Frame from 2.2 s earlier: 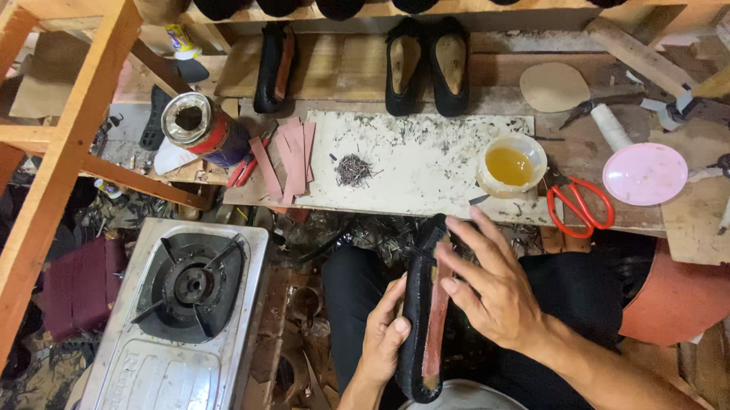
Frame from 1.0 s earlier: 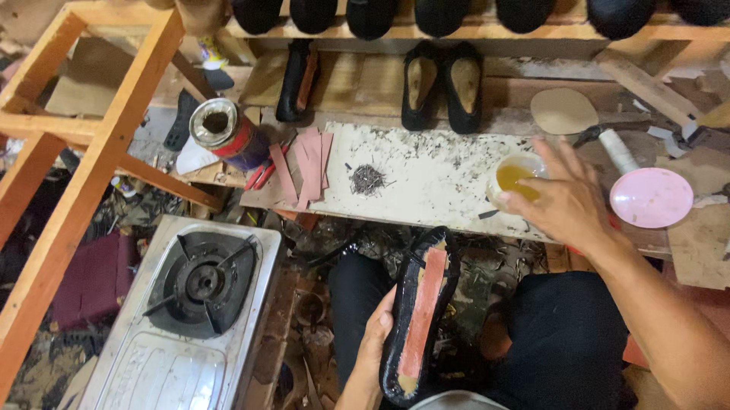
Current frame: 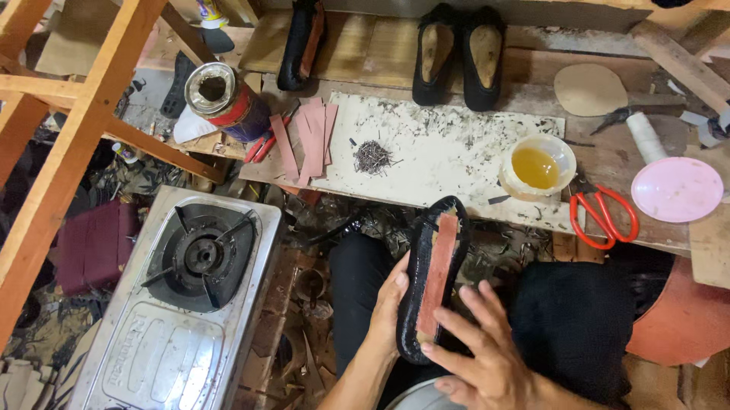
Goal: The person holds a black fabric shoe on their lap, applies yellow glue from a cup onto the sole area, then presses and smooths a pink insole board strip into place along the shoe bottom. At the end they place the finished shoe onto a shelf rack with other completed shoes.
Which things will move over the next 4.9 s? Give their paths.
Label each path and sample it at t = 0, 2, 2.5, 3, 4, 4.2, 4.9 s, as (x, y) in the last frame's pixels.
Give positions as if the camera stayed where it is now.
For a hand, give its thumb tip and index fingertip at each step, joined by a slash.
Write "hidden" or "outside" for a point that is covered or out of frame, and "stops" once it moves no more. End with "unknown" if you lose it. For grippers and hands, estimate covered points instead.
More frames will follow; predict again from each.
black shoe on a wooden last with pink sole strip: (432, 280) (348, 53) stops
black shoe on a wooden last with pink sole strip: (435, 55) (435, 55) (435, 55) (435, 57) (403, 307) (400, 311) (449, 325)
left hand: (401, 272)/(425, 246) (313, 58)/(311, 52) (330, 71)/(319, 63) (447, 44)/(427, 55) (382, 294)/(397, 268) (370, 289)/(392, 261) (429, 301)/(437, 260)

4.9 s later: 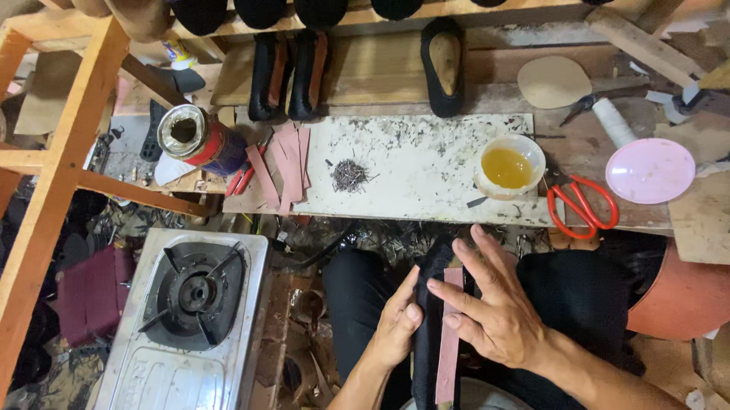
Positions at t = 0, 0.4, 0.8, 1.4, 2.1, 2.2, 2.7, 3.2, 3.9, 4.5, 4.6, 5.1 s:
black shoe on a wooden last with pink sole strip: (439, 330) (441, 330) (430, 324) (439, 328) (443, 331) (444, 334) (438, 330) (437, 324) (409, 309) (425, 308) (429, 307) (439, 308)
left hand: (416, 309)/(423, 266) (414, 309)/(424, 266) (397, 302)/(407, 267) (415, 331)/(429, 270) (430, 346)/(435, 275) (431, 348)/(436, 276) (422, 333)/(431, 269) (420, 308)/(421, 266) (377, 281)/(402, 272) (395, 292)/(417, 262) (400, 293)/(421, 260) (415, 292)/(428, 260)
right hand: (448, 316)/(432, 286) (454, 314)/(435, 293) (490, 197)/(503, 165) (461, 306)/(448, 270) (474, 293)/(456, 269) (476, 292)/(458, 267) (458, 311)/(444, 293) (450, 306)/(436, 287) (486, 200)/(502, 159) (447, 339)/(434, 296) (437, 345)/(424, 295) (443, 354)/(423, 332)

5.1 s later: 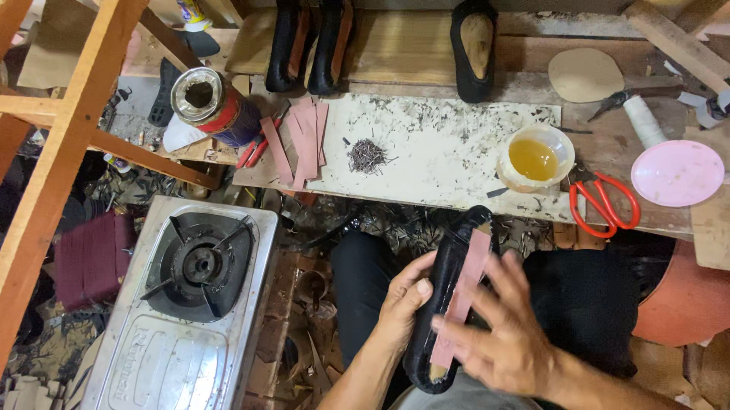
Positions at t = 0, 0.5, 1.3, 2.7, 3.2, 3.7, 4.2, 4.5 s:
black shoe on a wooden last with pink sole strip: (451, 301) (457, 318) (442, 307) (448, 309) (446, 303) (427, 292) (425, 271) (445, 260)
left hand: (429, 283)/(442, 252) (433, 303)/(452, 268) (418, 279)/(440, 259) (429, 303)/(442, 266) (426, 299)/(439, 262) (402, 279)/(415, 255) (397, 268)/(408, 237) (420, 256)/(430, 223)
right hand: (455, 347)/(438, 324) (484, 289)/(469, 269) (472, 310)/(465, 291) (471, 312)/(455, 292) (461, 327)/(444, 307) (506, 198)/(517, 169) (508, 230)/(513, 220) (449, 357)/(432, 311)

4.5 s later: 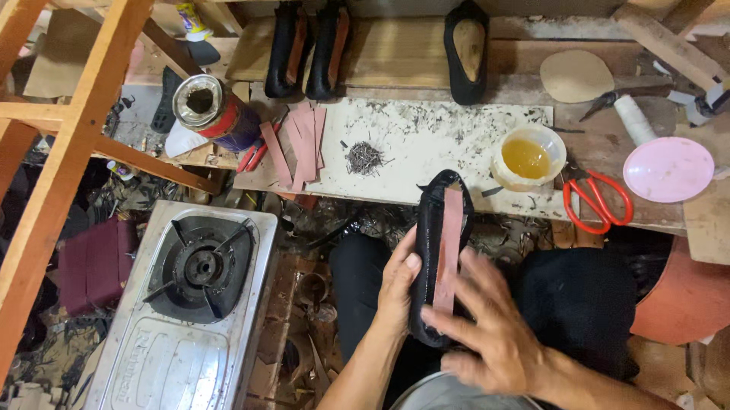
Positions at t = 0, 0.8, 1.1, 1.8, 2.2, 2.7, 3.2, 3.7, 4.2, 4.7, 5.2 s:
black shoe on a wooden last with pink sole strip: (440, 260) (452, 276) (451, 274) (445, 271) (445, 273) (448, 277) (415, 250) (419, 311) (422, 301) (441, 305) (446, 308)
left hand: (416, 256)/(426, 224) (429, 255)/(452, 235) (427, 255)/(448, 233) (430, 263)/(435, 233) (431, 261)/(438, 236) (429, 259)/(446, 237) (392, 263)/(398, 221) (366, 278)/(445, 263) (398, 283)/(414, 250) (420, 289)/(439, 251) (423, 294)/(442, 254)
right hand: (444, 355)/(427, 309) (447, 351)/(429, 330) (455, 361)/(437, 338) (450, 337)/(437, 314) (448, 346)/(435, 322) (450, 362)/(433, 340) (463, 348)/(474, 285) (503, 267)/(506, 218) (510, 188)/(528, 176) (463, 284)/(459, 237) (473, 286)/(459, 263)

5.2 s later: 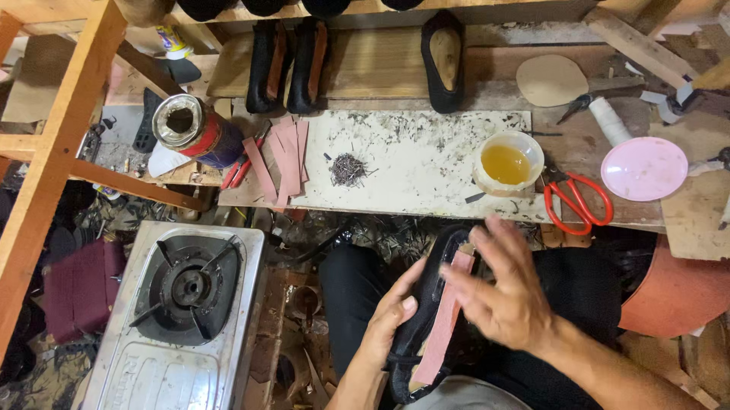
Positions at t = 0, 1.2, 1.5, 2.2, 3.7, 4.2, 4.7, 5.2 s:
black shoe on a wooden last with pink sole strip: (435, 314) (412, 308) (404, 312) (416, 310) (405, 298) (417, 289) (417, 285) (415, 281)
left hand: (411, 302)/(429, 260) (389, 295)/(408, 253) (371, 304)/(404, 258) (389, 308)/(407, 257) (381, 294)/(387, 251) (398, 296)/(395, 244) (399, 292)/(393, 241) (396, 279)/(389, 238)
right hand: (459, 292)/(445, 269) (480, 229)/(479, 214) (502, 189)/(514, 179) (446, 268)/(441, 228) (485, 183)/(501, 168) (435, 327)/(418, 294) (432, 325)/(415, 299) (426, 336)/(411, 313)

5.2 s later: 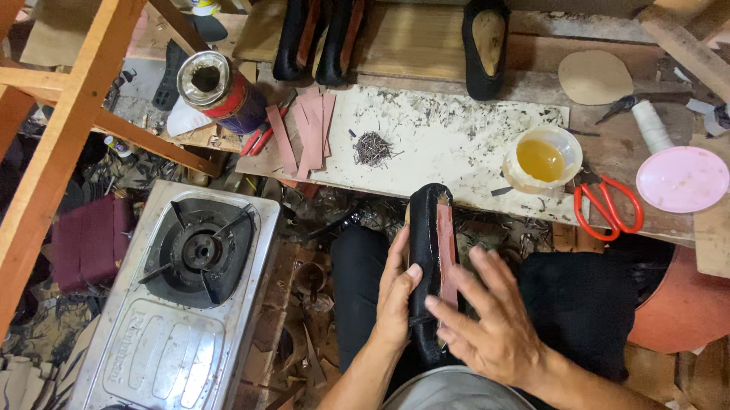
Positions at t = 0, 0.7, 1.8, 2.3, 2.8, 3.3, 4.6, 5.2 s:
black shoe on a wooden last with pink sole strip: (432, 274) (417, 279) (440, 273) (444, 282) (442, 284) (445, 285) (441, 287) (448, 285)
left hand: (414, 270)/(409, 228) (386, 274)/(400, 233) (414, 259)/(430, 231) (415, 257)/(446, 244) (409, 258)/(445, 250) (418, 258)/(447, 253) (422, 267)/(428, 241) (431, 289)/(436, 244)
right hand: (441, 331)/(429, 306) (528, 174)/(541, 165) (444, 352)/(429, 329) (436, 351)/(419, 327) (529, 195)/(538, 179) (493, 244)/(493, 237) (445, 362)/(427, 344) (461, 339)/(443, 316)

